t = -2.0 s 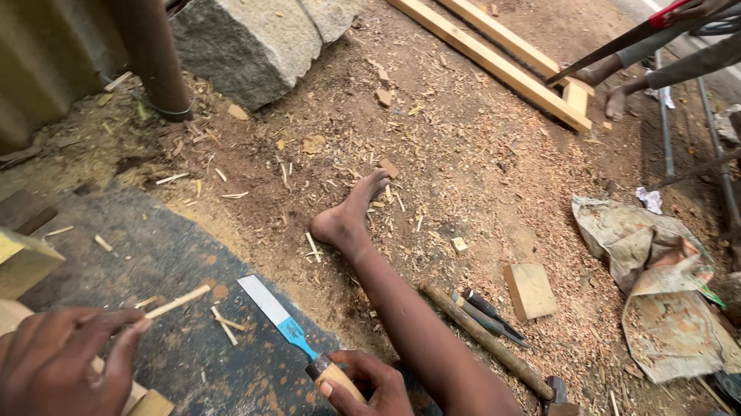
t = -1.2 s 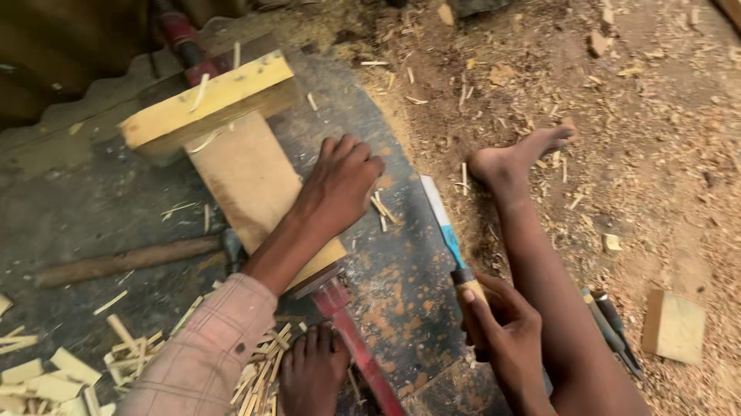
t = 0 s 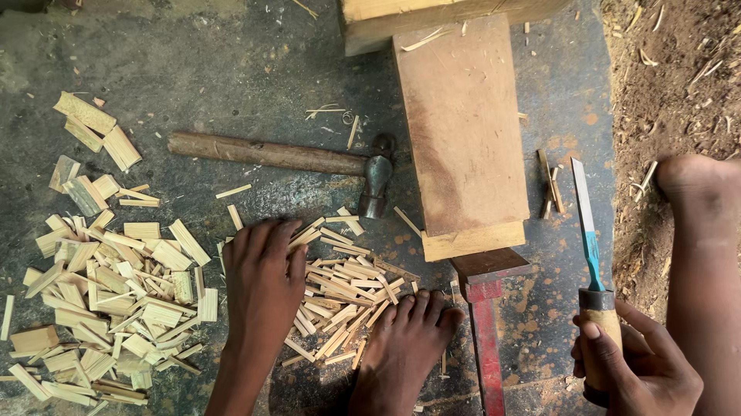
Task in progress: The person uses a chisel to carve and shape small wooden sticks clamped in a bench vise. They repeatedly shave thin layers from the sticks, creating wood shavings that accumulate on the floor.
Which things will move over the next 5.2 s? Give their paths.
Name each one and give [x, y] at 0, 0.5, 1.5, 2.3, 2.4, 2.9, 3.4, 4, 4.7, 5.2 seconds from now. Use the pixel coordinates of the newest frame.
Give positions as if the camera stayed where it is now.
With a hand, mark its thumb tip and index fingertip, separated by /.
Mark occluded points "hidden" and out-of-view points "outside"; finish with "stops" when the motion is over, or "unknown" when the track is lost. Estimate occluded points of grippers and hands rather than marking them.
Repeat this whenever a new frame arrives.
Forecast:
chisel with blue and steel blade and wooden handle: [594, 273] [589, 270] [600, 275] [590, 274] [590, 273] [574, 260] [567, 250] [570, 248] [534, 234] [532, 222]
thin pale wooden stick: [303, 235] [334, 227] [466, 156] [456, 51] [456, 49] [456, 67] [471, 70] [430, 66] [445, 63] [438, 64]
left hand: [302, 249]/[292, 224] [335, 235]/[326, 210] [467, 183]/[490, 167] [463, 106]/[475, 80] [465, 100]/[477, 72] [443, 115]/[441, 95] [460, 123]/[471, 96] [443, 108]/[437, 93] [439, 127]/[433, 106] [490, 236]/[468, 168]
right hand: [590, 321]/[605, 303] [586, 321]/[602, 300] [596, 342]/[624, 295] [581, 342]/[612, 301] [579, 340]/[611, 301] [573, 333]/[613, 294] [569, 320]/[611, 279] [568, 320]/[611, 280] [544, 305]/[579, 261] [549, 283]/[572, 242]

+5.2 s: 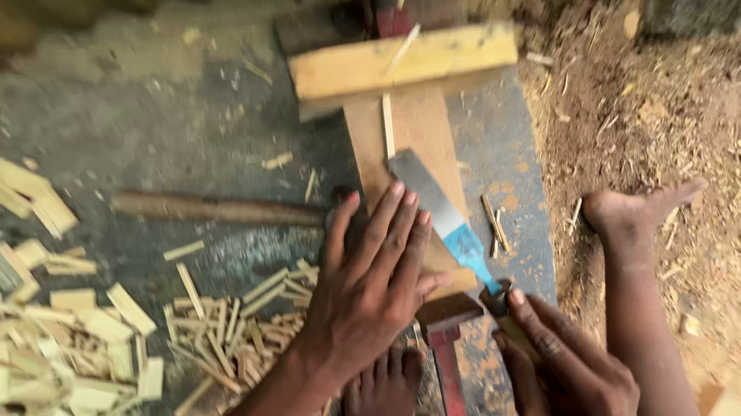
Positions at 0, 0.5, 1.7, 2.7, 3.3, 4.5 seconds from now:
chisel with blue and steel blade and wooden handle: [479, 268] [470, 247] [498, 259] [485, 265] [484, 250] [486, 256]
thin pale wooden stick: [388, 126] [388, 126] [399, 127] [397, 122] [397, 115] [391, 107]
left hand: [444, 284]/[419, 222] [448, 261]/[411, 188] [405, 169]/[392, 159] [394, 170]/[384, 170] [391, 167]/[384, 168] [391, 163]/[382, 171]
right hand: [500, 324]/[514, 285] [489, 306]/[502, 266] [520, 332]/[544, 285] [507, 332]/[522, 282] [500, 304]/[513, 262] [496, 307]/[511, 262]

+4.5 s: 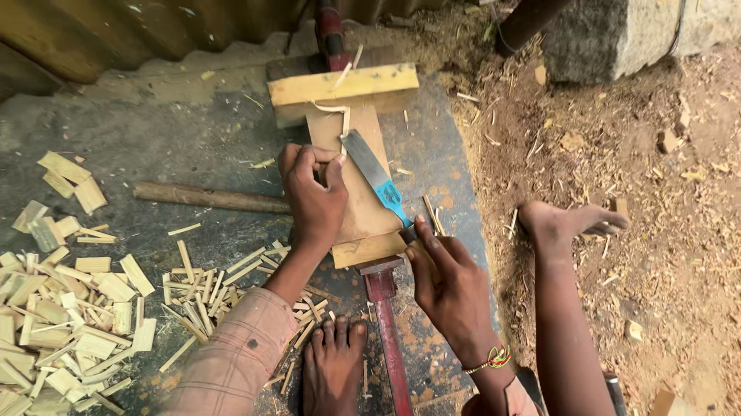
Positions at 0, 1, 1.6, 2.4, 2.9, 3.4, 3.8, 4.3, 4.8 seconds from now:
chisel with blue and steel blade and wooden handle: [401, 214] [392, 200] [400, 201] [397, 190] [399, 193] [400, 193] [426, 212] [410, 215] [407, 218]
thin pale wooden stick: [345, 129] [344, 141] [355, 136] [352, 123] [358, 121] [355, 136] [356, 126] stops
left hand: [339, 159]/[331, 162] [335, 168]/[330, 164] [343, 161]/[337, 161] [346, 153]/[342, 151] [357, 150]/[351, 150] [358, 150]/[351, 150] [357, 152]/[352, 140] [354, 152]/[350, 151] [356, 151]/[349, 151]
right hand: [411, 252]/[417, 217] [407, 238]/[408, 202] [411, 238]/[415, 202] [407, 230]/[414, 197] [408, 233]/[415, 198] [405, 229]/[421, 200] [432, 249]/[448, 224] [420, 254]/[433, 223] [416, 261]/[425, 224]

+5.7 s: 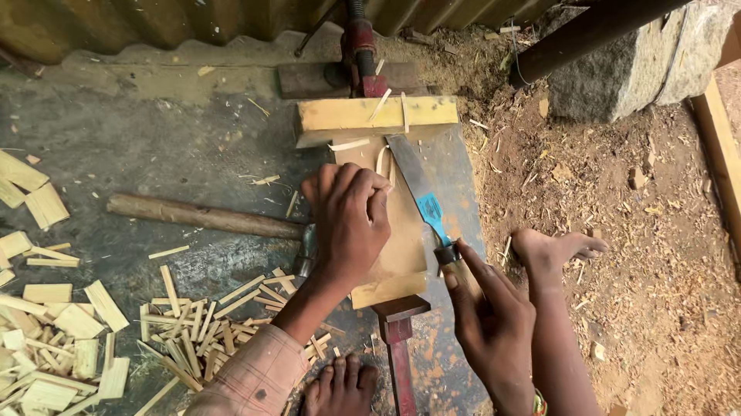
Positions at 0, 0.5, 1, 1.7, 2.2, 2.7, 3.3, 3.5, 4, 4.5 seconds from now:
chisel with blue and steel blade and wooden handle: [439, 229] [452, 264] [441, 262] [463, 295] [460, 297] [466, 304] [440, 271] [443, 270] [428, 229] [453, 256]
thin pale wooden stick: [391, 166] [391, 153] [387, 151] [389, 160] [389, 150] [394, 154] [387, 150] [385, 151] [385, 166] [388, 157]
left hand: [383, 189]/[381, 188] [388, 180]/[382, 182] [385, 181]/[378, 182] [390, 190]/[367, 151] [391, 185]/[388, 165] [388, 184]/[385, 179] [385, 185]/[378, 184] stops
right hand: [454, 280]/[463, 244] [466, 312]/[472, 278] [454, 310]/[461, 283] [623, 253]/[593, 245] [618, 248]/[595, 247] [477, 356]/[489, 320] [456, 328]/[466, 293] [458, 323]/[466, 289] [443, 287]/[450, 254] [449, 286]/[457, 250]

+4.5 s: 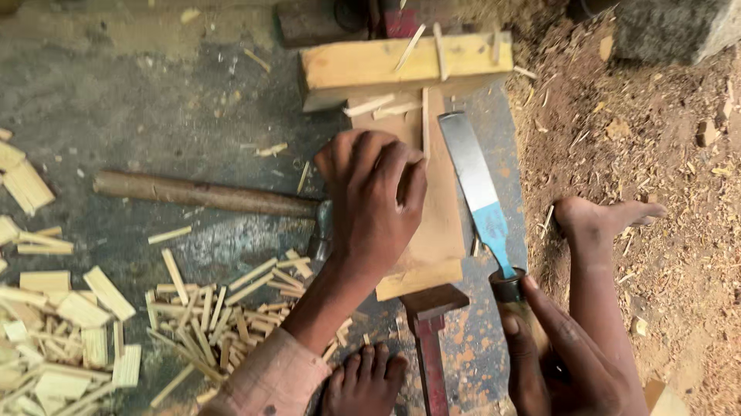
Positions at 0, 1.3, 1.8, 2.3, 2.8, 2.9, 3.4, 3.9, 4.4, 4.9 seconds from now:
chisel with blue and steel blade and wooden handle: [500, 252] [476, 253] [477, 254] [472, 234] [468, 252] [464, 217] [524, 236] [484, 262] [478, 259] [475, 243]
right hand: [492, 287]/[507, 247] [490, 305]/[503, 273] [489, 276]/[501, 244] [489, 288]/[501, 250] [479, 294]/[491, 260] [477, 286]/[491, 253] [535, 304]/[553, 261] [498, 322]/[517, 281] [490, 321]/[509, 282] [484, 289]/[500, 250]

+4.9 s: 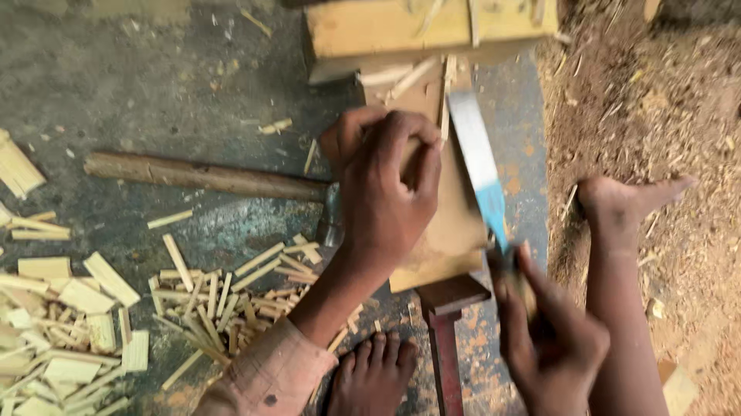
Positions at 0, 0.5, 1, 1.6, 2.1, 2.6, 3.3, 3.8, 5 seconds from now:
chisel with blue and steel blade and wooden handle: [498, 229] [497, 200] [519, 197] [534, 303] [494, 228] [502, 228] [502, 237] [489, 208] [543, 328]
thin pale wooden stick: [447, 98] [445, 108] [448, 85] [445, 93] [440, 96] [445, 103] [453, 89] [446, 109] [443, 82]
left hand: [433, 146]/[428, 144] [435, 141]/[429, 136] [435, 138]/[440, 119] [431, 138]/[427, 134] [439, 140]/[422, 138] [439, 143]/[433, 129] [436, 133]/[433, 137] [432, 135]/[427, 138] [433, 124]/[419, 121]
right hand: [504, 279]/[525, 238] [513, 260]/[533, 224] [542, 262]/[597, 204] [537, 368]/[558, 327] [505, 295]/[529, 251] [507, 287]/[532, 243] [515, 299]/[535, 259] [495, 273]/[517, 234] [545, 380]/[559, 349]

